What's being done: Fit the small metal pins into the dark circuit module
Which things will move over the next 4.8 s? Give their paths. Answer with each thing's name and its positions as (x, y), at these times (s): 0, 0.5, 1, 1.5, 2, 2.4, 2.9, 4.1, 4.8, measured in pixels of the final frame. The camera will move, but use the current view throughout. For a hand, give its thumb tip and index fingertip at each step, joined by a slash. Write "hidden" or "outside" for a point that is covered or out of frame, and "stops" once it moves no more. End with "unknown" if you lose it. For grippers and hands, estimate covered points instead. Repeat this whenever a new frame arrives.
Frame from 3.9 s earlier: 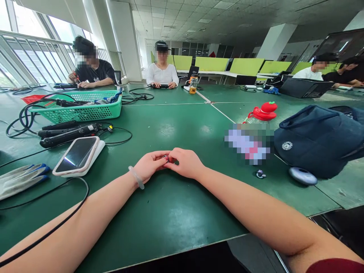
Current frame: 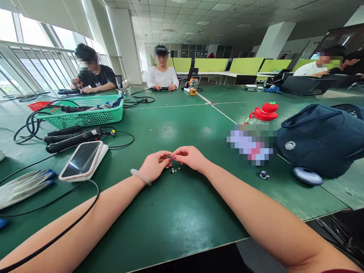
dark circuit module: (170, 159) (168, 155) (168, 156) (166, 155) (168, 161) (168, 159) (165, 153) (167, 159) (167, 158)
left hand: (173, 159)/(174, 155) (171, 159)/(171, 153) (171, 160)/(172, 152) (168, 157)/(168, 151) (172, 164)/(170, 159) (172, 163)/(169, 157) (168, 155)/(164, 152) (172, 164)/(169, 158) (170, 162)/(167, 157)
right hand: (173, 158)/(171, 158) (171, 154)/(171, 155) (170, 155)/(171, 157) (172, 165)/(172, 167) (172, 159)/(172, 161) (173, 156)/(171, 159) (169, 167)/(168, 167) (172, 159)/(173, 159) (173, 158)/(173, 162)

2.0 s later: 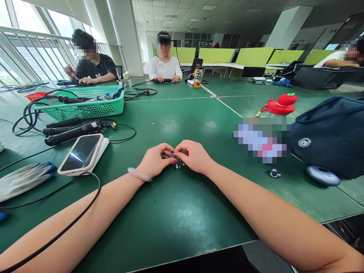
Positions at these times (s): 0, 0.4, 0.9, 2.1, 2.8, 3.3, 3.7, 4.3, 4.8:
dark circuit module: (172, 155) (172, 154) (169, 147) (171, 154) (171, 152) (171, 156) (166, 144) (172, 151) (171, 152)
small metal pin: (178, 167) (178, 167) (178, 167) (178, 167) (178, 167) (178, 167) (179, 165) (177, 151) hidden
left hand: (177, 160)/(174, 153) (176, 158)/(173, 152) (172, 150)/(168, 146) (176, 159)/(173, 153) (175, 157)/(171, 152) (177, 161)/(172, 155) (171, 148)/(166, 145) (175, 157)/(169, 151) (175, 157)/(168, 152)
right hand: (176, 153)/(176, 156) (177, 151)/(175, 154) (173, 162)/(172, 162) (176, 154)/(178, 154) (178, 153)/(178, 157) (175, 154)/(176, 156) (178, 162)/(179, 161) (177, 150)/(178, 152) (177, 150)/(176, 153)

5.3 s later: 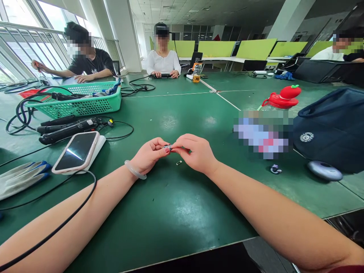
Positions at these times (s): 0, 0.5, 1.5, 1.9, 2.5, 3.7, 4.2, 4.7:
small metal pin: (177, 164) (177, 164) (177, 164) (177, 164) (177, 149) hidden hidden hidden
left hand: (171, 150)/(166, 147) (173, 148)/(169, 145) (175, 153)/(171, 148) (175, 153)/(171, 148) (177, 158)/(171, 151) (168, 147)/(169, 143) (122, 143)/(122, 142) (121, 138)/(124, 137)
right hand: (175, 147)/(172, 148) (178, 161)/(179, 163) (182, 157)/(180, 159) (184, 151)/(183, 152) (183, 146)/(182, 150) (171, 151)/(173, 150) (180, 145)/(179, 148) (181, 145)/(180, 149)

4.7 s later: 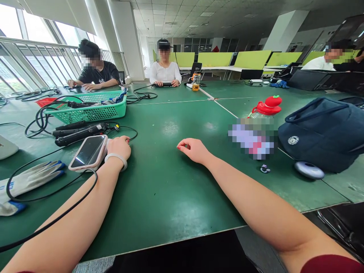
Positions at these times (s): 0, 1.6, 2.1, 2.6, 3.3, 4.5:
dark circuit module: hidden (173, 160) (173, 160) (173, 160) (174, 160) (167, 151)
right hand: (179, 147)/(179, 150) (176, 153)/(175, 155) (176, 154)/(174, 155) (177, 154)/(175, 154) (194, 168)/(190, 160) (173, 162)/(171, 162)

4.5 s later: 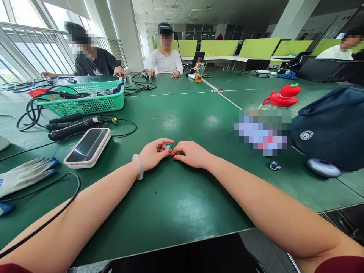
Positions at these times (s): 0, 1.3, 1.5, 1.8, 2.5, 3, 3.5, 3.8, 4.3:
dark circuit module: (168, 146) (171, 148) (170, 151) (171, 150) (170, 149) (170, 151) (170, 150) (170, 151) (171, 154)
left hand: (172, 151)/(174, 143) (175, 154)/(176, 138) (175, 157)/(176, 138) (174, 154)/(177, 139) (170, 151)/(176, 146) (170, 152)/(176, 147) (171, 153)/(176, 147) (172, 154)/(175, 148) (174, 158)/(174, 152)
right hand: (174, 158)/(173, 158) (172, 148)/(175, 150) (172, 149)/(174, 152) (175, 146)/(173, 151) (186, 153)/(183, 156) (186, 154)/(185, 157) (185, 152)/(186, 155) (186, 157)/(186, 156) (182, 152)/(183, 155)

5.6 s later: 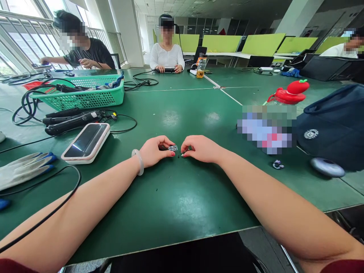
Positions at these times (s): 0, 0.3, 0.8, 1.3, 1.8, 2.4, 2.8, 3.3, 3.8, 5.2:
dark circuit module: (173, 149) (173, 148) (172, 150) (171, 148) (168, 140) (170, 142) (169, 142) (169, 140) (170, 143) (172, 147)
small metal pin: hidden hidden hidden hidden hidden hidden hidden hidden (185, 152) (174, 147)
left hand: (176, 154)/(173, 147) (176, 155)/(173, 148) (178, 155)/(172, 149) (177, 154)/(172, 148) (172, 143)/(168, 141) (174, 147)/(170, 143) (174, 147)/(170, 143) (173, 142)/(170, 140) (175, 147)/(172, 143) (177, 153)/(173, 148)
right hand: (184, 154)/(183, 155) (181, 152)/(182, 155) (178, 145)/(175, 149) (176, 146)/(175, 149) (179, 157)/(179, 157) (176, 143)/(174, 144) (176, 144)/(173, 145) (186, 149)/(183, 148) (186, 153)/(186, 151) (177, 147)/(176, 149)

